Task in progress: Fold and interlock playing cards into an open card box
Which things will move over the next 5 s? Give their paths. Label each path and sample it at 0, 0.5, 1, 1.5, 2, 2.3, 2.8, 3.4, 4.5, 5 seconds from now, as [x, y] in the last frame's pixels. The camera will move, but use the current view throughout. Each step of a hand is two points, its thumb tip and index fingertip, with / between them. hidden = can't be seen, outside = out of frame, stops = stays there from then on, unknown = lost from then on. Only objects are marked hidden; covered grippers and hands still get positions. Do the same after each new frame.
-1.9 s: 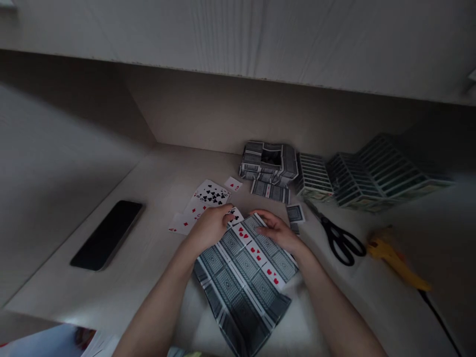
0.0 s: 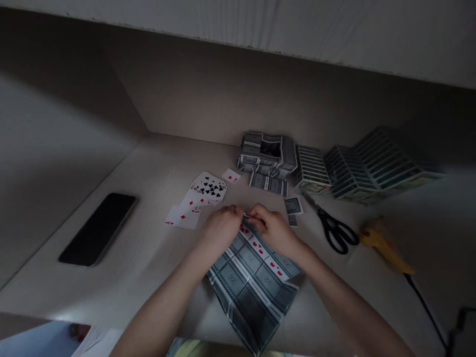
open box of interlocked playing cards: [253, 281] [253, 282] [253, 282] [252, 282] [254, 283] [254, 282] [254, 273] [254, 269] [265, 272] [265, 270]
left hand: [233, 219]/[238, 218] [236, 216]/[234, 216] [228, 220]/[233, 222] [233, 219]/[239, 218] [234, 220]/[238, 220] [231, 218]/[238, 216] [235, 214]/[239, 208] [238, 208]/[242, 208] [233, 218]/[241, 215] [241, 211]/[248, 207]
right hand: [252, 220]/[248, 220] [247, 219]/[244, 223] [249, 218]/[244, 221] [252, 216]/[247, 218] [255, 220]/[248, 220] [250, 218]/[246, 213] [251, 219]/[251, 205] [250, 226]/[257, 203] [255, 214]/[256, 205] [262, 213]/[257, 211]

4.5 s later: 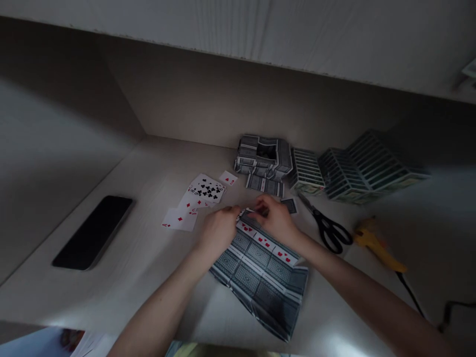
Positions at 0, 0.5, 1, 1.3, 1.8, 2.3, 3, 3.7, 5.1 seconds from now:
open box of interlocked playing cards: [262, 273] [261, 270] [262, 270] [262, 271] [263, 274] [262, 274] [265, 271] [265, 274] [266, 263]
left hand: [230, 219]/[238, 216] [238, 212]/[245, 208] [236, 215]/[243, 215] [233, 219]/[241, 218] [234, 220]/[240, 219] [237, 222]/[246, 209] [234, 221]/[240, 220] [236, 223]/[241, 222] [235, 219]/[233, 223]
right hand: [252, 215]/[253, 206] [259, 214]/[254, 212] [260, 214]/[249, 213] [261, 215]/[249, 215] [260, 217]/[248, 217] [255, 219]/[245, 219] [256, 213]/[250, 216] [255, 215]/[248, 218] [256, 217]/[248, 212]

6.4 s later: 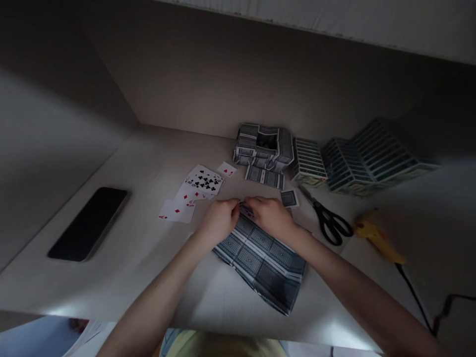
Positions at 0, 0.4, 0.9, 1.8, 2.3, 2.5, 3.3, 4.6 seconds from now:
open box of interlocked playing cards: [262, 258] [261, 258] [262, 252] [262, 253] [257, 244] [259, 243] [256, 246] [249, 250]
left hand: [238, 207]/[239, 210] [235, 207]/[239, 206] [237, 205]/[241, 202] [236, 210]/[243, 194] [231, 203]/[237, 189] [249, 230]/[251, 227] [249, 246]/[251, 237] [226, 205]/[233, 199]
right hand: [253, 209]/[244, 204] [248, 209]/[242, 207] [249, 205]/[244, 208] [248, 205]/[243, 205] [254, 210]/[249, 208] [259, 210]/[253, 205] [257, 216]/[254, 217] [245, 212]/[239, 205]

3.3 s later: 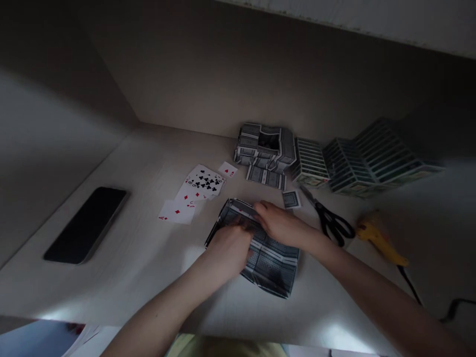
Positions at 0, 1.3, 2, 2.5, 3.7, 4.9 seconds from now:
left hand: [251, 248]/[254, 239] [228, 206]/[235, 200] [233, 203]/[238, 197] [231, 203]/[239, 197] [235, 207]/[240, 201] [237, 206]/[244, 196]
right hand: [260, 218]/[256, 218] [247, 214]/[242, 206] [253, 211]/[248, 206] [255, 213]/[243, 202] [250, 208]/[245, 207] [251, 208]/[250, 209]

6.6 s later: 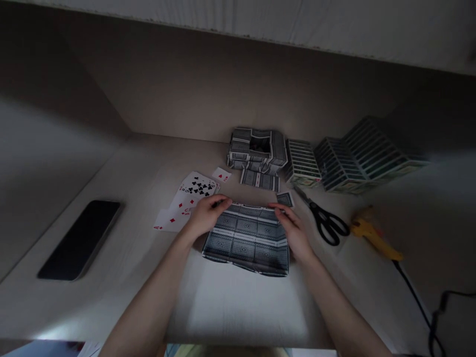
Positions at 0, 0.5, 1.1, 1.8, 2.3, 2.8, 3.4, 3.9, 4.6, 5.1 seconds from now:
open box of interlocked playing cards: [248, 239] [252, 244] [252, 244] [246, 242] [245, 242] [247, 246] [248, 253] [239, 271] [217, 257] [221, 252]
single black-suit playing card: [198, 185] [198, 185] [198, 185] [206, 187] [211, 192] [238, 203] [252, 217] [252, 219] [264, 206] [274, 199]
left hand: [232, 201]/[233, 204] [231, 218]/[238, 215] [235, 217]/[243, 213] [215, 199]/[210, 184] [211, 197]/[213, 191] [230, 202]/[229, 198] [242, 215]/[242, 215] [247, 229]/[248, 226] [215, 219]/[220, 222] [221, 213]/[218, 217]
right hand: [278, 210]/[270, 207] [270, 200]/[263, 199] [277, 198]/[266, 201] [276, 195]/[267, 197] [275, 195]/[266, 198] [273, 212]/[265, 197] [267, 223]/[262, 208] [255, 231]/[254, 227] [265, 208]/[270, 204] [272, 206]/[269, 199]

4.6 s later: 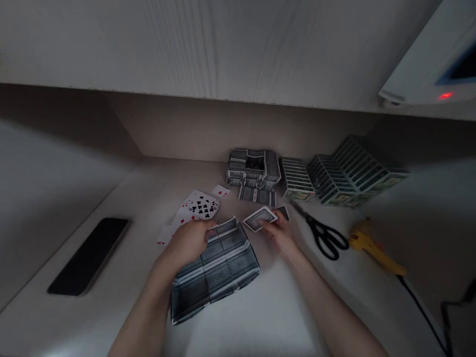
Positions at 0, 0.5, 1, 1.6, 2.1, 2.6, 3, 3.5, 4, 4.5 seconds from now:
open box of interlocked playing cards: [216, 271] [220, 265] [224, 271] [226, 272] [228, 272] [230, 271] [232, 269] stops
single black-suit playing card: [260, 219] [269, 212] [267, 216] [262, 220] [259, 223] [256, 221] [258, 218] [254, 220] [253, 220] [248, 217]
left hand: [215, 233]/[219, 236] [220, 227]/[218, 231] [223, 232]/[220, 233] [228, 235]/[225, 237] [229, 235]/[227, 237] [229, 233]/[228, 235] [229, 231]/[227, 235] [229, 232]/[228, 235] [235, 231]/[231, 233] [235, 229]/[228, 231]
right hand: [262, 221]/[267, 217] [268, 219]/[266, 213] [265, 222]/[263, 220] [263, 223]/[262, 228] [260, 225]/[255, 227] [257, 224]/[253, 224] [263, 220]/[262, 221] [260, 221]/[258, 221] [258, 222]/[256, 221] [257, 223]/[254, 217]

